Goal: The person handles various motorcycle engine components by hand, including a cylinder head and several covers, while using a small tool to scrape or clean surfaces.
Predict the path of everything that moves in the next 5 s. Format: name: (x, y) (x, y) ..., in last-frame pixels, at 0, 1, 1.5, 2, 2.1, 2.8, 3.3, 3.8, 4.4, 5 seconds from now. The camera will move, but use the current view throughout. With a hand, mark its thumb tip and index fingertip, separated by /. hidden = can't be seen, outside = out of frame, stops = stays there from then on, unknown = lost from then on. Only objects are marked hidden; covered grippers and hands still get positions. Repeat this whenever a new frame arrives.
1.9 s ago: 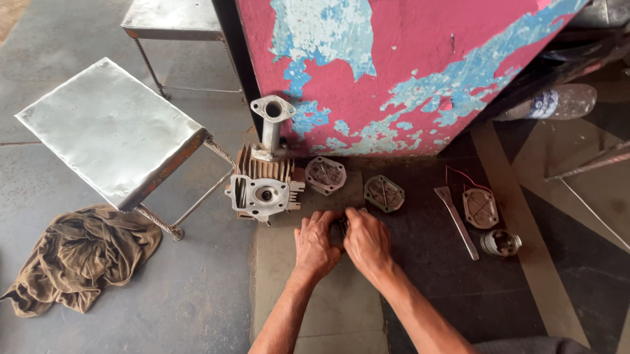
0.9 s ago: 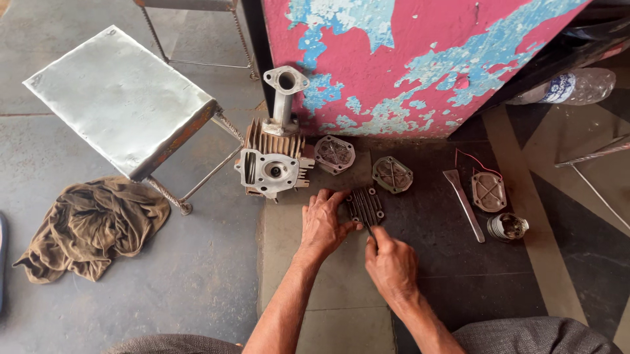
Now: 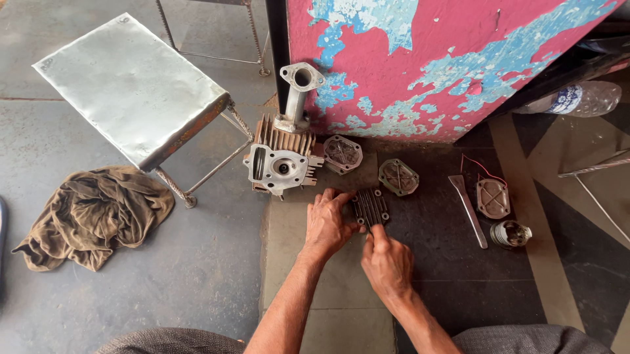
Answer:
small metal scraper blade: (369, 224) hidden hidden hidden hidden (365, 205) (374, 208) (377, 207) (383, 198) (374, 220)
left hand: (360, 231)/(352, 192) (356, 221)/(354, 193) (346, 223)/(352, 193) (355, 228)/(353, 197) (352, 220)/(354, 195) (358, 219)/(354, 191) (361, 226)/(356, 191) (372, 227)/(356, 185) stops
right hand: (371, 237)/(373, 236) (367, 218)/(372, 214) (366, 209)/(371, 208) (370, 227)/(374, 223) (368, 213)/(372, 210) (374, 218)/(375, 209) (379, 213)/(382, 214) (385, 216)/(384, 211) (391, 210)/(389, 204) (381, 229)/(383, 230)

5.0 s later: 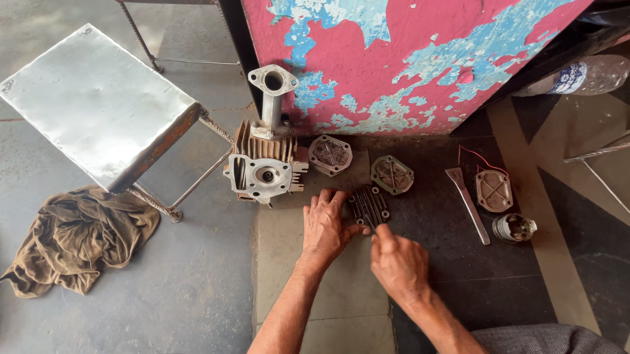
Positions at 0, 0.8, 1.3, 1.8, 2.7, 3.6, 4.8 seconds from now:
small metal scraper blade: (371, 225) (377, 220) (381, 217) (369, 222) (365, 212) (365, 211) (351, 173)
left hand: (365, 233)/(349, 194) (358, 232)/(351, 205) (372, 238)/(362, 190) (368, 236)/(358, 189) (365, 229)/(355, 191) (364, 230)/(355, 190) (353, 223)/(352, 192)
right hand: (379, 234)/(381, 235) (376, 217)/(379, 212) (385, 231)/(384, 223) (373, 231)/(374, 228) (370, 222)/(371, 219) (369, 227)/(370, 224) (360, 179)/(361, 182)

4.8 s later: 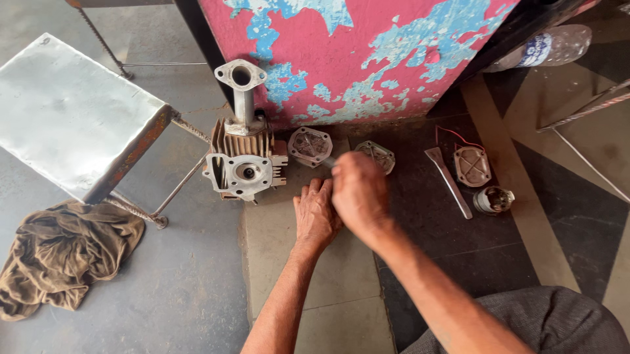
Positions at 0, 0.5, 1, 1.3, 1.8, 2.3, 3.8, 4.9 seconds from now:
black finned engine cover: hidden (357, 195) (341, 194) (345, 198) (359, 196) (357, 204) (356, 193) (353, 194)
small metal scraper blade: (330, 162) (388, 151) (340, 175) (347, 179) (372, 154) (359, 172) (378, 187) (364, 193)
left hand: (339, 211)/(335, 181) (359, 223)/(340, 177) (335, 216)/(333, 177) (332, 210)/(337, 168) (340, 207)/(346, 162) (350, 213)/(348, 179) (358, 220)/(338, 177) (356, 224)/(334, 174)
right hand: (339, 167)/(340, 170) (396, 159)/(398, 160) (349, 186)/(348, 181) (354, 188)/(354, 183) (375, 168)/(379, 170) (365, 185)/(366, 185) (384, 200)/(383, 199) (373, 205)/(370, 200)

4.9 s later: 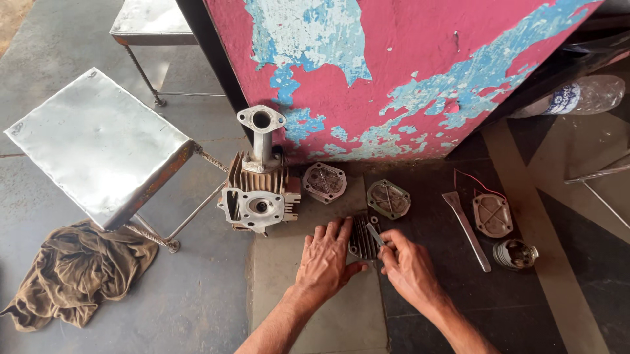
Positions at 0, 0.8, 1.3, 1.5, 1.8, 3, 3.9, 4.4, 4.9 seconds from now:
small metal scraper blade: (375, 235) (388, 235) (381, 246) (377, 238) (378, 237) (380, 234) (381, 243) (380, 237) hidden
right hand: (384, 248)/(381, 242) (393, 246)/(394, 240) (386, 258)/(385, 253) (381, 254)/(383, 250) (375, 247)/(380, 248) (377, 254)/(382, 250) (383, 257)/(386, 257) (382, 254)/(385, 252) (382, 248)/(385, 246)

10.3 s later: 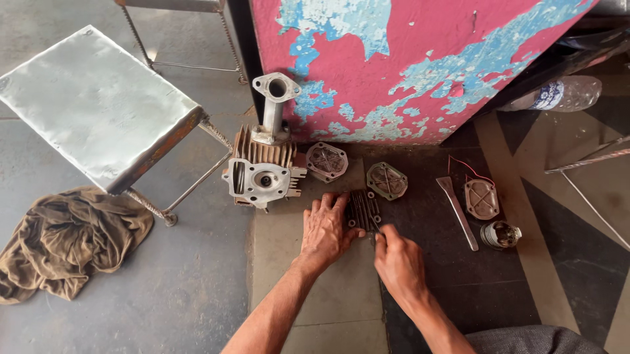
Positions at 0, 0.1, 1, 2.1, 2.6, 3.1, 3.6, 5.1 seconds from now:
small metal scraper blade: (376, 226) (374, 209) hidden hidden hidden hidden hidden hidden
left hand: (362, 235)/(345, 193) (362, 235)/(346, 192) (353, 232)/(346, 190) (359, 233)/(346, 191) (355, 231)/(345, 188) stops
right hand: (381, 237)/(380, 239) (375, 224)/(375, 225) (374, 210)/(377, 213) (372, 215)/(372, 208) (371, 209)/(372, 200) (364, 204)/(367, 201) (368, 206)/(371, 204) (367, 205)/(371, 208)

